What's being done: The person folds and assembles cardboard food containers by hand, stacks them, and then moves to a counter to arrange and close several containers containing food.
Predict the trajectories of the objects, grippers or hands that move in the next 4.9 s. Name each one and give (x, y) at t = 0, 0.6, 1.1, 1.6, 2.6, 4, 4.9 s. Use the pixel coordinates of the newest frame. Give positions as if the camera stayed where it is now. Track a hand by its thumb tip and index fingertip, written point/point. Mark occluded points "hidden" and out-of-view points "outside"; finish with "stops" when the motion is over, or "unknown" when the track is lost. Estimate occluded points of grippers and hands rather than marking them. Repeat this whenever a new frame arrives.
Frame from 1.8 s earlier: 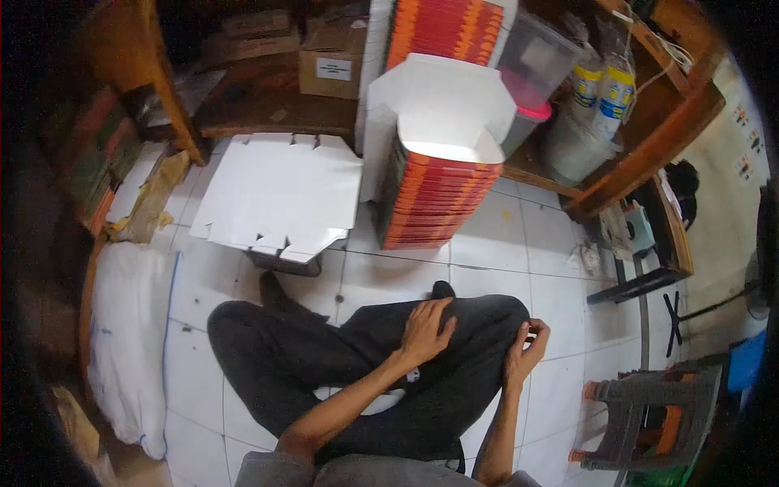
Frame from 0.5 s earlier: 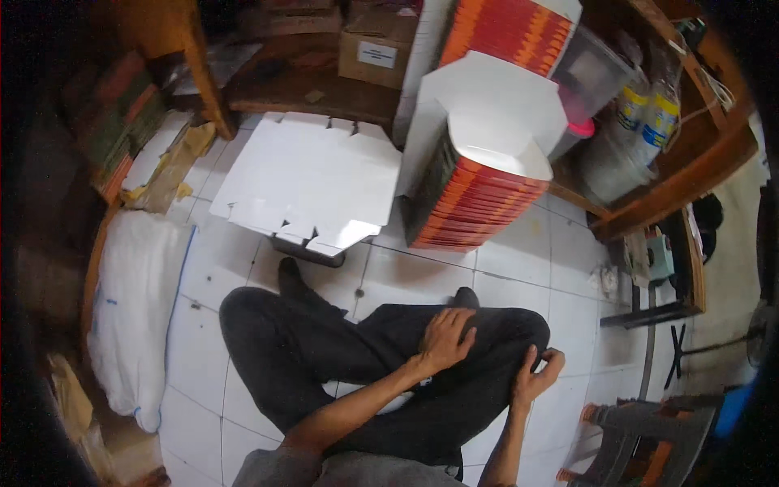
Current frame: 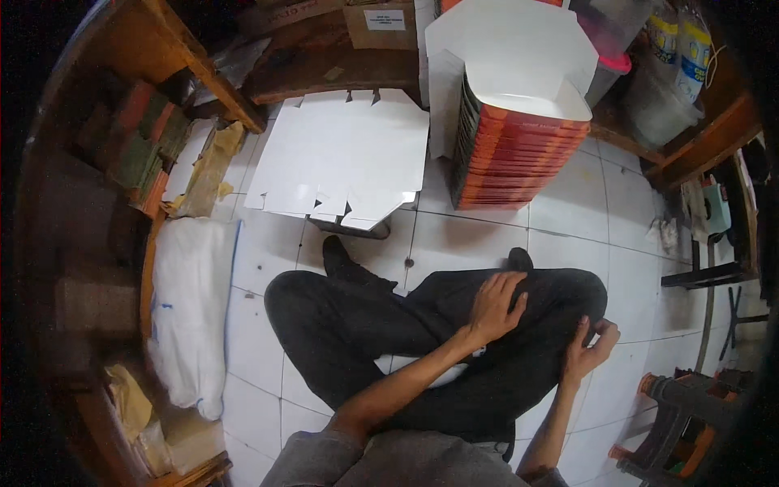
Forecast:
stack of flat white cardboard blanks: (341, 156) (341, 156) (341, 156) (341, 156) (357, 153) (314, 99) (343, 165)
left hand: (522, 296)/(521, 276) (514, 293)/(515, 275) (518, 293)/(519, 273) (520, 296)/(520, 276) (290, 153)/(276, 154) (251, 154)/(243, 144) (279, 186)/(281, 178)
right hand: (587, 319)/(599, 322) (576, 312)/(597, 312) (579, 315)/(598, 315) (582, 315)/(600, 315) (412, 154)/(431, 158) (409, 132)/(420, 103) (411, 152)/(419, 147)

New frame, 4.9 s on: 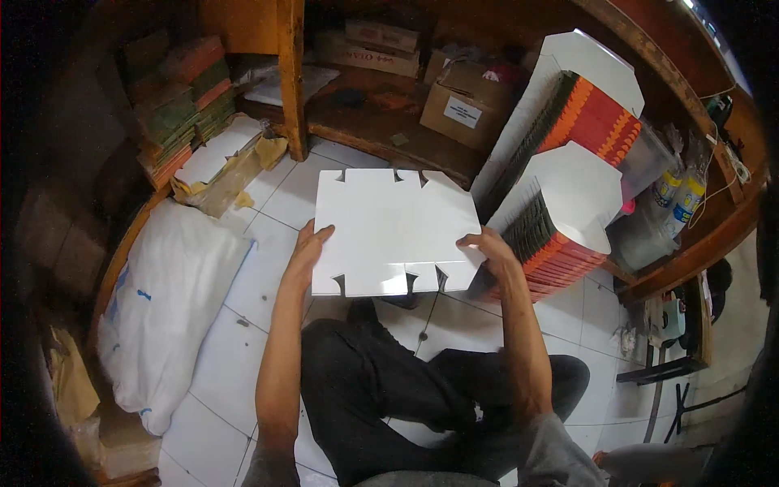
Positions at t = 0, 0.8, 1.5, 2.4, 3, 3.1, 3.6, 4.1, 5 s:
stack of flat white cardboard blanks: (394, 231) (389, 233) (391, 234) (410, 231) (411, 231) (413, 232) (418, 237) (399, 236) (394, 245)
left hand: (336, 227)/(332, 219) (352, 231)/(334, 213) (353, 242)/(351, 231) (352, 219)/(342, 212) (345, 221)/(336, 196) (346, 222)/(337, 197) (355, 221)/(356, 208) (318, 218)/(309, 188) (343, 249)/(344, 241)
right hand: (460, 241)/(461, 238) (429, 208)/(434, 195) (419, 177)/(425, 166) (460, 230)/(455, 216) (453, 240)/(445, 230) (454, 238)/(445, 229) (458, 246)/(450, 234) (447, 266)/(439, 258) (381, 195)/(370, 169)

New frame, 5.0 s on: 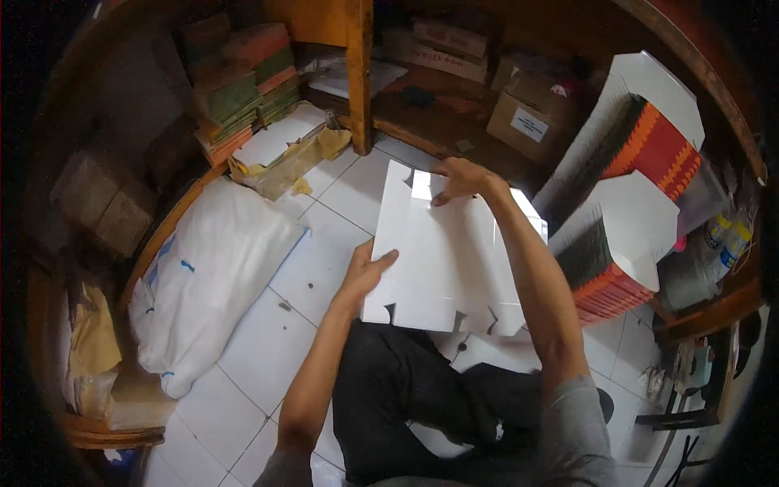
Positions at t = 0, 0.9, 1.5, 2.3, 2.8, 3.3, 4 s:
stack of flat white cardboard blanks: (448, 253) (455, 266) (453, 259) (461, 264) (459, 270) (465, 270) (460, 264)
left hand: (397, 251)/(399, 243) (403, 262)/(404, 251) (399, 258)/(399, 247) (406, 261)/(408, 248) (407, 266)/(405, 248) (404, 273)/(405, 253) (411, 256)/(420, 254)
right hand: (441, 201)/(433, 173) (423, 237)/(428, 216) (478, 213)/(473, 192) (459, 223)/(474, 191) (404, 213)/(408, 194) (406, 236)/(398, 216) (398, 341)/(396, 306)

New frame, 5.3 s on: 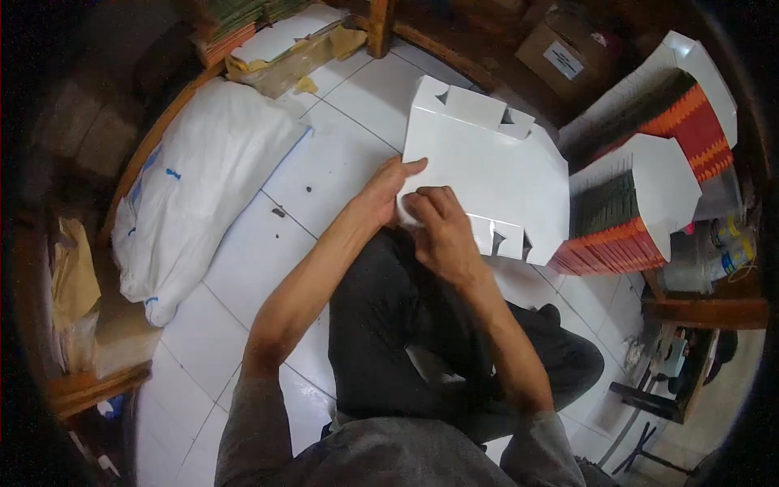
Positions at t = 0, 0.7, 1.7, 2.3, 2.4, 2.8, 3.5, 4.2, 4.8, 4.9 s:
stack of flat white cardboard blanks: (484, 173) (493, 148) (507, 147) (541, 149) (536, 145) (546, 151) (563, 162) (570, 195) (543, 209) (548, 207)
left hand: (428, 159)/(435, 162) (424, 153)/(434, 162) (411, 151)/(428, 164) (425, 157)/(427, 153) (427, 157)/(426, 151) (432, 169)/(429, 158) (430, 175)/(420, 155) (424, 140)/(428, 142) (356, 120)/(380, 126) (345, 110)/(379, 118)
right hand: (414, 230)/(410, 200) (416, 225)/(406, 201) (420, 235)/(428, 183) (459, 217)/(467, 201) (457, 211)/(462, 196) (454, 214)/(452, 185) (509, 210)/(511, 199) (540, 205)/(558, 199) (491, 201)/(497, 198) (494, 193)/(493, 189)

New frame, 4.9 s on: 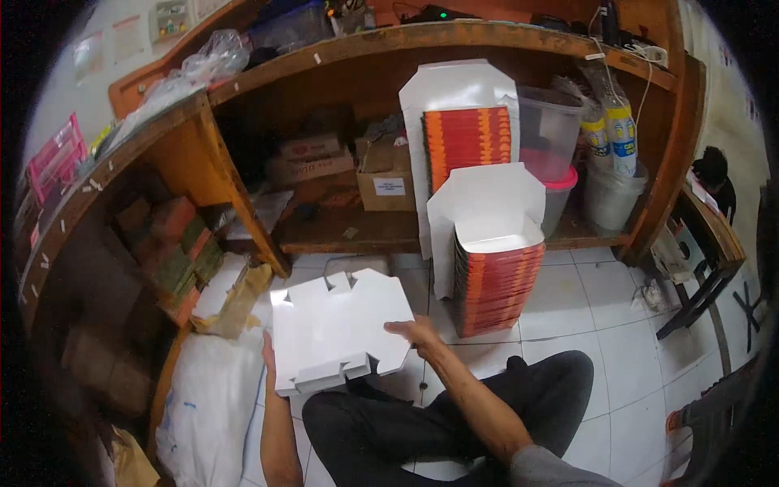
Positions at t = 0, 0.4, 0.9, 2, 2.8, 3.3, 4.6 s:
stack of flat white cardboard blanks: (338, 329) (333, 304) (314, 294) (360, 304) stops
red, green and white cardboard food container: hidden hidden hidden (359, 310) (329, 321) (338, 340) (343, 361)
left hand: (270, 331)/(295, 325) (286, 331)/(306, 327) (285, 307)/(302, 306) (319, 335)/(310, 322) (287, 325)/(288, 307) (365, 312)/(361, 304) (394, 335)/(379, 318)
right hand: (386, 326)/(391, 321) (372, 273)/(379, 269) (368, 289)/(382, 287) (377, 278)/(371, 261) (367, 333)/(360, 329) (407, 344)/(388, 318) (322, 334)/(303, 321)

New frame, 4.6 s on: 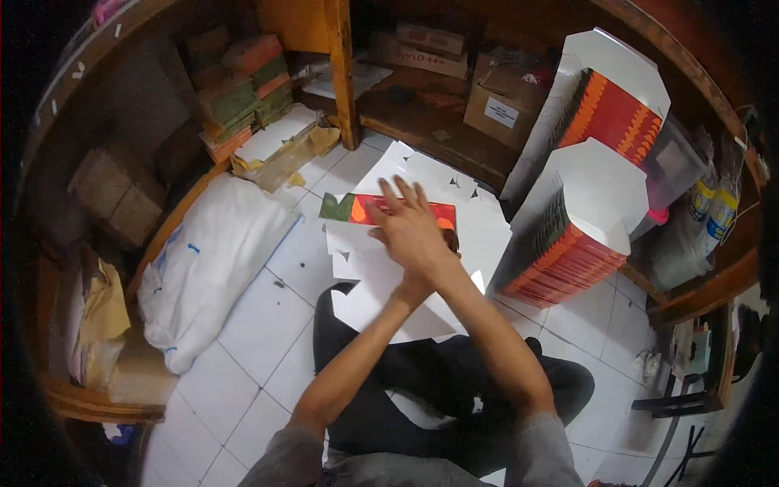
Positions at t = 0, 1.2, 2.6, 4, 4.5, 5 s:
red, green and white cardboard food container: (396, 262) (393, 228) (571, 160) (601, 196) (598, 201) (598, 206)
left hand: (455, 259)/(452, 236) (457, 242)/(459, 232) (565, 335)/(566, 328) (564, 197)/(564, 194) (559, 233)/(561, 217) (562, 230)/(568, 219)
right hand: (392, 224)/(378, 201) (470, 260)/(470, 240) (607, 200)/(615, 188) (573, 189)/(593, 207) (573, 230)/(585, 233) (612, 208)/(611, 211)

